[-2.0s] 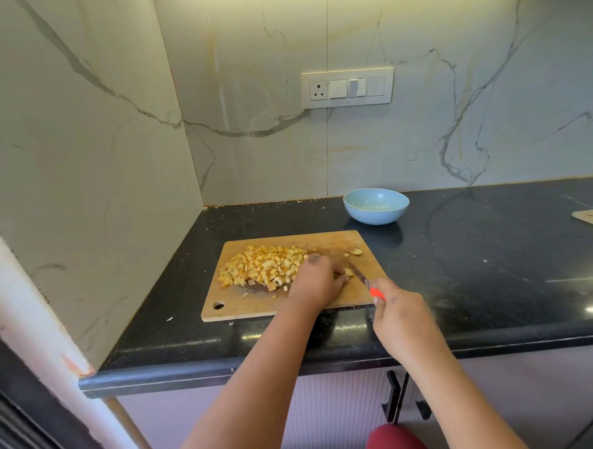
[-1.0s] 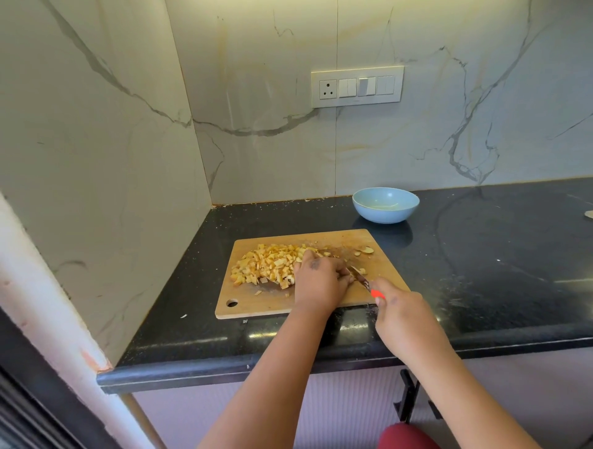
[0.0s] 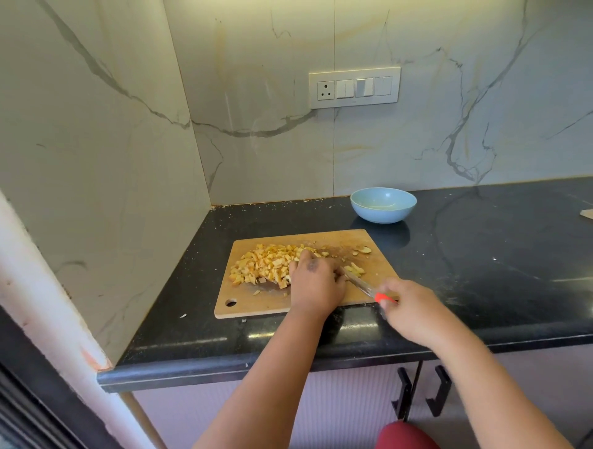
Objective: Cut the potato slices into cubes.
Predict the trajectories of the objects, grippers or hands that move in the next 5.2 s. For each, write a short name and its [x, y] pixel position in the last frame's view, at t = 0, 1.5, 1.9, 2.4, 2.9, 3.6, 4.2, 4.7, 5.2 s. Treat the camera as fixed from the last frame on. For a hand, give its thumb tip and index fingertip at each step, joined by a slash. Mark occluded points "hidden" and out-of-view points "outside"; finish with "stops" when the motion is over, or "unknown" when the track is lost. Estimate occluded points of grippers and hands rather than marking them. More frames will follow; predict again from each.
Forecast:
red-handled knife: [375, 294] [393, 243] [391, 257] [372, 291] [364, 288] [380, 295] [392, 283] [374, 298] [376, 297]
left hand: [339, 268]/[340, 269] [350, 240]/[354, 233] [349, 264]/[347, 258] [341, 268]/[344, 276] [341, 269]/[343, 276] [342, 266]/[338, 252] [330, 265]/[334, 254] [332, 274]/[328, 254] [331, 271]/[326, 252]
right hand: [383, 298]/[372, 296] [395, 246]/[390, 237] [396, 262]/[387, 253] [383, 302]/[369, 284] [385, 310]/[369, 302] [389, 301]/[377, 294] [403, 288]/[390, 284] [383, 301]/[368, 290] [391, 307]/[373, 298]

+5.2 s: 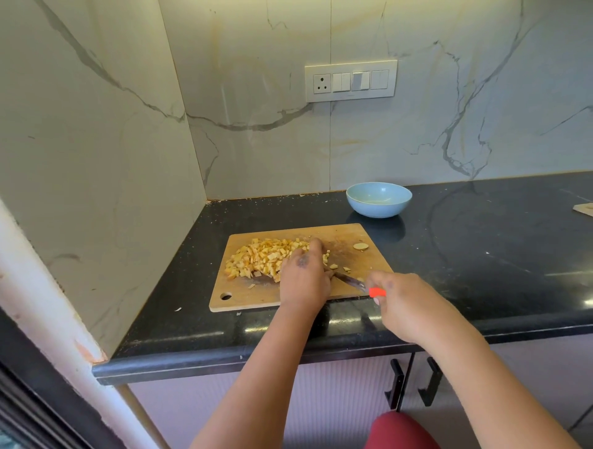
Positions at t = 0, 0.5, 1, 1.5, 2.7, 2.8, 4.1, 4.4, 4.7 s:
red-handled knife: [370, 290] [398, 245] [389, 242] [395, 238] [354, 276] [379, 292] [352, 270] [357, 288] [366, 281]
round potato slice: [360, 246] [360, 246] [360, 246] hidden [347, 266] [346, 267] [344, 269] [344, 269] hidden
left hand: [326, 265]/[321, 246] [368, 274]/[360, 265] [308, 242]/[318, 235] [362, 245]/[365, 239] [337, 270]/[342, 274] [337, 269]/[340, 273] [339, 265]/[339, 268] [333, 277]/[336, 279] [332, 278]/[334, 286]
right hand: [384, 300]/[367, 291] [404, 248]/[395, 241] [393, 245]/[387, 236] [399, 241]/[393, 232] [377, 292]/[361, 287] [402, 303]/[384, 301] [373, 285]/[359, 276] [379, 307]/[363, 299] [375, 291]/[362, 283]

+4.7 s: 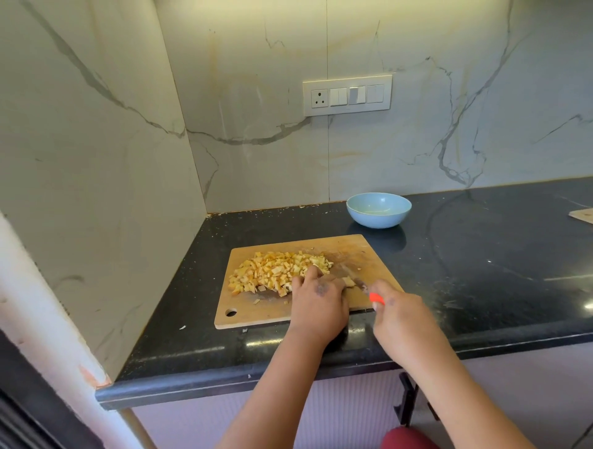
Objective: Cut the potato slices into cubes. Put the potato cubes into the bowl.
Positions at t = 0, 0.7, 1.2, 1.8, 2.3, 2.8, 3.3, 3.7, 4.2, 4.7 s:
red-handled knife: [372, 293] [402, 301] [391, 269] [437, 272] stops
pile of potato cubes: [275, 272] [275, 272] [275, 272] [275, 272] [275, 272] [293, 272] [301, 269] [302, 274] [305, 261] [295, 270]
left hand: [338, 292]/[339, 299] [340, 290]/[341, 293] [325, 270]/[335, 265] [351, 263]/[351, 259] [282, 250]/[283, 234] [268, 245]/[254, 247] [280, 223]/[289, 228] [288, 222]/[291, 233] [259, 236]/[255, 238] [251, 262]/[253, 256]
right hand: [382, 304]/[368, 296] [413, 299]/[401, 304] [398, 272]/[387, 265] [447, 279]/[438, 266] [375, 261]/[375, 247] [307, 248]/[321, 240] [326, 231]/[320, 228] [291, 236]/[286, 241] [252, 283]/[254, 281] [309, 232]/[306, 234]

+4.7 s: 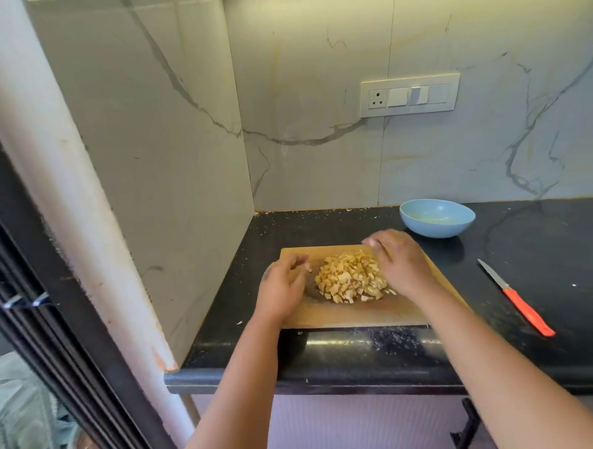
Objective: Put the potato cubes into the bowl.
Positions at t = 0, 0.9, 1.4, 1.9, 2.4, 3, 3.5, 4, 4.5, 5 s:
wooden cutting board: [361, 284] [336, 250] [339, 249] [339, 249] [339, 249] [339, 247] [340, 226] [321, 219] [330, 221] [319, 229]
light blue bowl: [437, 218] [437, 218] [437, 215] [402, 233] [358, 297] stops
pile of potato cubes: [351, 276] [335, 244] [335, 244] [335, 244] [335, 244] [334, 242] [337, 220] [319, 210] [337, 208] [322, 215]
left hand: [308, 264]/[309, 258] [325, 265]/[305, 240] [441, 225]/[418, 215] [394, 246]/[376, 239] [317, 272]/[279, 245] [289, 241]/[268, 254] [280, 232]/[272, 237] [289, 232]/[285, 218] [299, 259]/[297, 229] [294, 263]/[292, 233]
right hand: [369, 239]/[364, 239] [375, 252]/[392, 231] [453, 211]/[473, 212] [440, 202]/[422, 215] [405, 240]/[409, 240] [411, 233]/[409, 240] [411, 232]/[405, 228] [408, 223]/[405, 232] [260, 216]/[258, 202] [304, 250]/[308, 254]

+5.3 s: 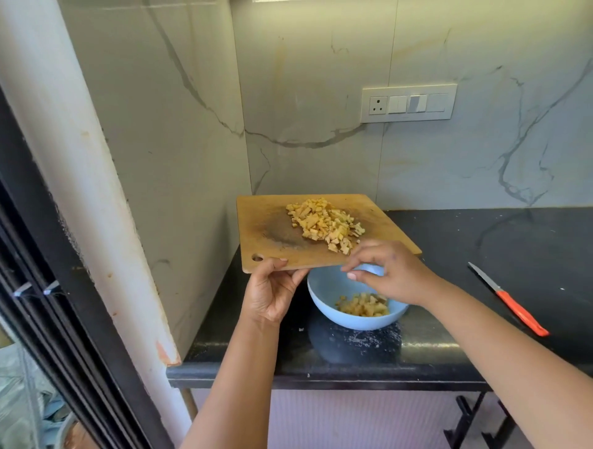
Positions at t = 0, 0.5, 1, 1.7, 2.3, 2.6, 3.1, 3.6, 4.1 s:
pile of potato cubes: [325, 224] [330, 225] [321, 231] [329, 233] [314, 227] [361, 300] stops
right hand: [349, 274]/[345, 271] [309, 205]/[321, 183] [315, 244]/[311, 232] [370, 269]/[355, 265] [305, 244]/[311, 227] [328, 270]/[325, 262] [343, 238]/[344, 227] [372, 277]/[349, 281] [298, 192]/[309, 177]

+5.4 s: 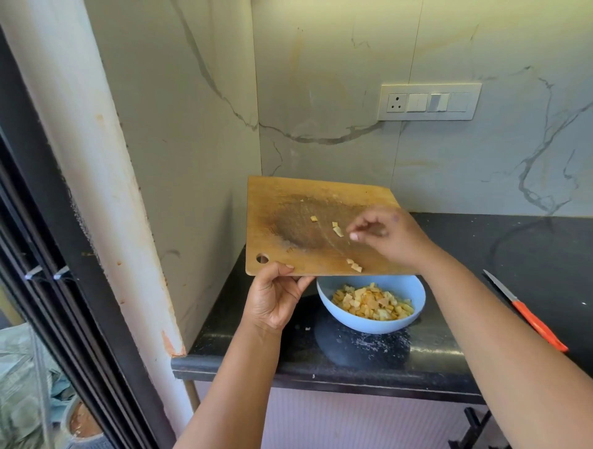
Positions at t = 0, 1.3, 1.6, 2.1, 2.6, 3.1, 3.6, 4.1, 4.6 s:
wooden cutting board: [331, 226] [341, 214] [338, 223] [334, 245] stops
left hand: [298, 267]/[294, 234] [295, 242]/[291, 216] [302, 228]/[287, 218] [300, 266]/[260, 258] [311, 261]/[319, 257] [329, 280]/[325, 276] [322, 283]/[321, 278] stops
right hand: [352, 236]/[346, 230] [410, 226]/[433, 212] [406, 235]/[406, 241] [395, 252]/[399, 262] [468, 299]/[457, 298] [390, 287]/[385, 283] [331, 296]/[323, 291] [355, 285]/[347, 274] [369, 279]/[360, 283]

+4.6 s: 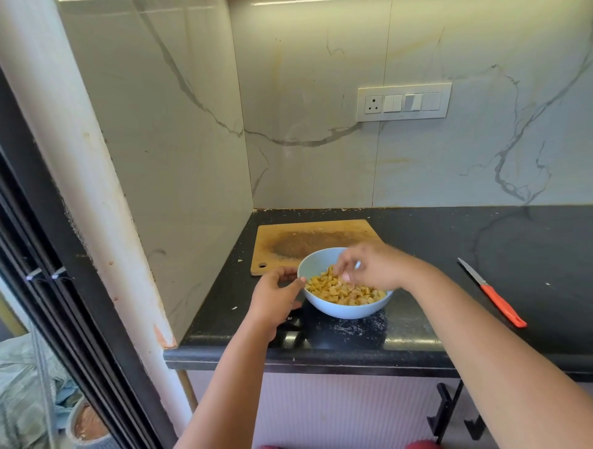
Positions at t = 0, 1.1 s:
light blue bowl: [345, 282] [417, 215]
pile of potato cubes: [344, 289] [414, 216]
left hand: [301, 274]/[300, 268] [369, 220]/[358, 217]
right hand: [343, 270]/[335, 273] [445, 231]/[441, 223]

